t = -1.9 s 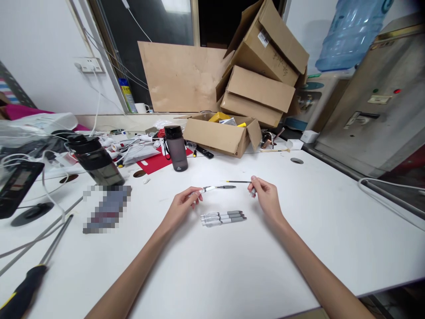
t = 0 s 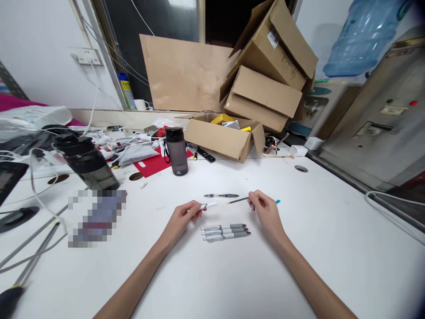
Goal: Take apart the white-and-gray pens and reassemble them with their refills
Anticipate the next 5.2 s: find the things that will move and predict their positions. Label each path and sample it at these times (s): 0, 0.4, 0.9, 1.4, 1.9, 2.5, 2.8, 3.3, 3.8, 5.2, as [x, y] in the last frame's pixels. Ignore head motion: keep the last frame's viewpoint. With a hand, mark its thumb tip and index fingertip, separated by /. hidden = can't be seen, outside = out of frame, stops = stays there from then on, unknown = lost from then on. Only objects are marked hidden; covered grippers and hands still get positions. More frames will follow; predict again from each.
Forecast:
white-and-gray pen: [209, 206] [209, 204] [211, 205] [216, 209] [213, 203] [214, 204] [217, 209] [221, 214] [221, 212] [224, 214]
thin black ink refill: [236, 201] [234, 196] [231, 200] [227, 208] [225, 200] [226, 201] [228, 207] hidden hidden hidden
gray pen grip section: [253, 206] [254, 203] [252, 203] [253, 200] [253, 196] [251, 198] [242, 204] [235, 214] [233, 211] [235, 215]
left hand: [201, 203]/[204, 213] [201, 203]/[204, 213] [202, 204]/[205, 213] [210, 209]/[213, 213] [206, 205]/[208, 212] [207, 206]/[208, 215] [210, 210]/[213, 215] [213, 213]/[217, 215] [211, 211]/[215, 215] [214, 214]/[217, 215]
right hand: [250, 192]/[252, 204] [249, 194]/[248, 198] [246, 197]/[244, 201] [237, 203]/[235, 211] [250, 196]/[249, 194] [247, 198]/[247, 198] [239, 206]/[238, 205] [239, 206]/[232, 206] [240, 208]/[234, 209] [239, 208]/[232, 213]

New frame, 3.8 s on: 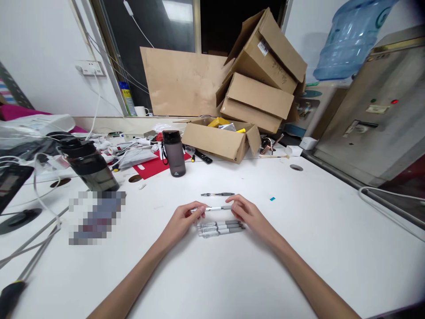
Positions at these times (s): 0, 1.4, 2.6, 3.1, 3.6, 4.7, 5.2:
white-and-gray pen: [216, 208] [218, 210] [236, 191] [243, 192] [245, 192] [250, 189] [251, 193]
left hand: [205, 207]/[210, 213] [208, 210]/[211, 212] [198, 205]/[202, 207] [199, 208]/[203, 211] [199, 210]/[203, 212] [199, 211]/[204, 214] [200, 213]/[206, 216]
right hand: [233, 204]/[228, 206] [232, 204]/[226, 210] [248, 172]/[248, 178] [258, 171]/[258, 176] [260, 173]/[259, 178] [268, 173]/[267, 177] [269, 175]/[268, 177]

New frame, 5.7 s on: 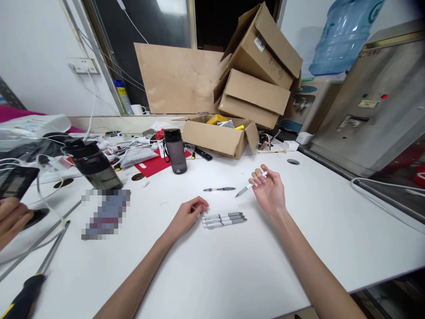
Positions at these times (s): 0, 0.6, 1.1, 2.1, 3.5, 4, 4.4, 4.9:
white-and-gray pen: [250, 185] [220, 189] [219, 191] [221, 213] stops
clear-and-gray pen: [219, 189] [219, 189] [219, 189] [219, 189] [224, 187] [214, 199] [214, 202] [215, 206]
left hand: [203, 205]/[209, 208] [207, 201]/[212, 195] [204, 195]/[204, 196] [206, 214]/[208, 214] [200, 192]/[203, 187] [208, 203]/[208, 197] [210, 204]/[213, 204] [211, 207]/[211, 214]
right hand: [267, 169]/[266, 170] [228, 192]/[224, 189] [235, 187]/[230, 187] [234, 210]/[233, 212] [238, 188]/[237, 185] [227, 196]/[224, 197] [225, 200]/[225, 212] [226, 205]/[230, 214]

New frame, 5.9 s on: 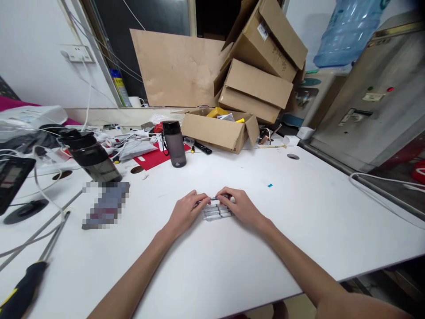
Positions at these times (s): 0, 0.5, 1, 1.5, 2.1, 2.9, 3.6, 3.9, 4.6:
clear-and-gray pen: [212, 198] [211, 198] [209, 196] [208, 197] [210, 198] [202, 196] [199, 196] [197, 198] [199, 194]
thin black ink refill: hidden hidden hidden hidden hidden [213, 190] [212, 191] [212, 193] [223, 183]
left hand: [209, 197]/[209, 206] [208, 197]/[210, 207] [207, 194]/[208, 206] [206, 195]/[204, 208] [207, 195]/[208, 207] [206, 194]/[209, 202] [202, 192]/[204, 203] stops
right hand: [220, 196]/[216, 201] [221, 193]/[218, 198] [218, 195]/[213, 196] [216, 195]/[212, 192] [223, 200]/[215, 192] [225, 188]/[223, 183] [232, 180]/[231, 180] [227, 185]/[225, 189] [238, 177]/[239, 185]

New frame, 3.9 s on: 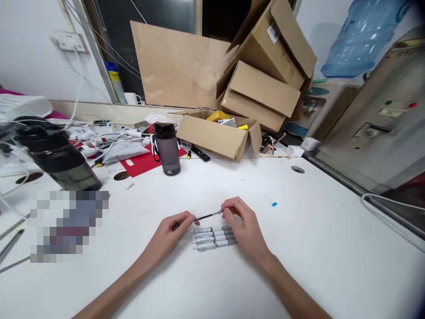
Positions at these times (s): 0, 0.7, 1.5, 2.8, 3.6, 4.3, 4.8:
clear-and-gray pen: [189, 222] [191, 215] [193, 217] [194, 215] [198, 203] [194, 207] [193, 208]
thin black ink refill: [208, 216] [222, 203] [231, 188] [235, 188] [236, 188] [232, 196] [229, 194]
dark gray pen grip section: [229, 211] [237, 209] [247, 197] [254, 202] [256, 202] [251, 200] [251, 207]
left hand: [195, 215]/[196, 229] [194, 214]/[197, 224] [194, 216]/[196, 226] [192, 217]/[201, 218] [198, 207]/[199, 205] [195, 212]/[197, 209] [193, 211]/[195, 209]
right hand: [227, 207]/[225, 212] [240, 196]/[241, 207] [249, 193]/[246, 191] [256, 189]/[252, 199] [259, 187]/[252, 198] [251, 193]/[246, 192] [250, 193]/[245, 197]

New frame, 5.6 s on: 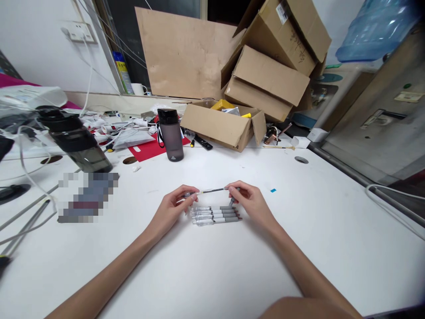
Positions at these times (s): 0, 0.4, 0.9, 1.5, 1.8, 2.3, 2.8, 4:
clear-and-gray pen: [196, 192] [195, 193] [190, 190] [190, 190] [191, 191] [197, 197] [202, 198] [202, 199]
dark gray pen grip section: [233, 200] [231, 199] [239, 183] [238, 184] [235, 186] [227, 192] [225, 198] [224, 200]
right hand: [231, 187]/[228, 192] [228, 190]/[223, 193] [237, 180]/[237, 180] [236, 181]/[235, 182] [234, 183]/[233, 184] [225, 191]/[223, 191] stops

